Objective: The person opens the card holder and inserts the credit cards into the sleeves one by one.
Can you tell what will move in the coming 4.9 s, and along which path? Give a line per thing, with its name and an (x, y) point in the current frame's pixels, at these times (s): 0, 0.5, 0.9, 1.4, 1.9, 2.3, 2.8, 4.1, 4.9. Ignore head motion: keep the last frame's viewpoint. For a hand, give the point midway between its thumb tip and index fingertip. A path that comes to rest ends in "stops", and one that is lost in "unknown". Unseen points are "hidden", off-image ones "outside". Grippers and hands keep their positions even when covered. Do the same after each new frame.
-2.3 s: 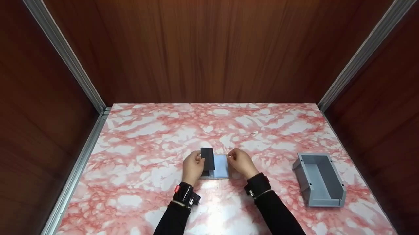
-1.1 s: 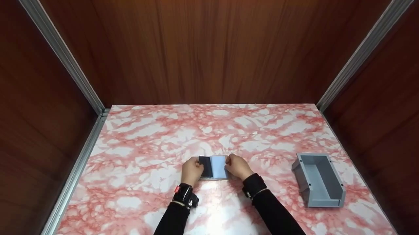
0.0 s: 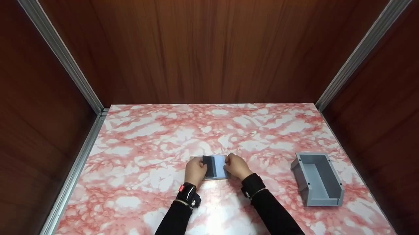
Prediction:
black credit card: (209, 166) (211, 166) (213, 166) (216, 166) stops
left hand: (209, 161) (210, 160) (211, 161) (214, 164) (214, 164) (210, 160) (201, 156) (191, 161) (194, 163)
right hand: (230, 163) (230, 163) (230, 163) (230, 162) (229, 163) (229, 160) (236, 154) (245, 159) (246, 162)

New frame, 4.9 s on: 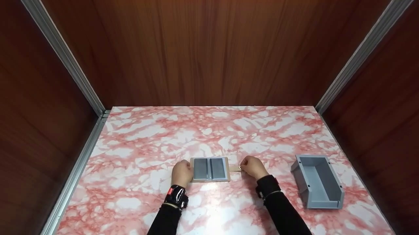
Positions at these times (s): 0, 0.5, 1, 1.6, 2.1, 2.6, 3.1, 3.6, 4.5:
tan card holder: (210, 170) (211, 170) (211, 169) (211, 169) (215, 168) (219, 167) stops
left hand: (195, 164) (194, 164) (195, 164) (198, 159) (208, 156) (218, 159) (218, 165) stops

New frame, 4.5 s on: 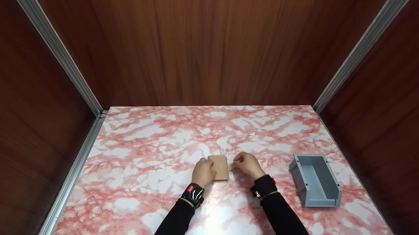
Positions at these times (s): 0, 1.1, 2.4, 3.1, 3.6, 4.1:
left hand: (217, 167) (217, 167) (217, 168) (217, 167) (215, 166) (204, 155)
right hand: (238, 160) (225, 161) (222, 163) (223, 162) (228, 158) (241, 152)

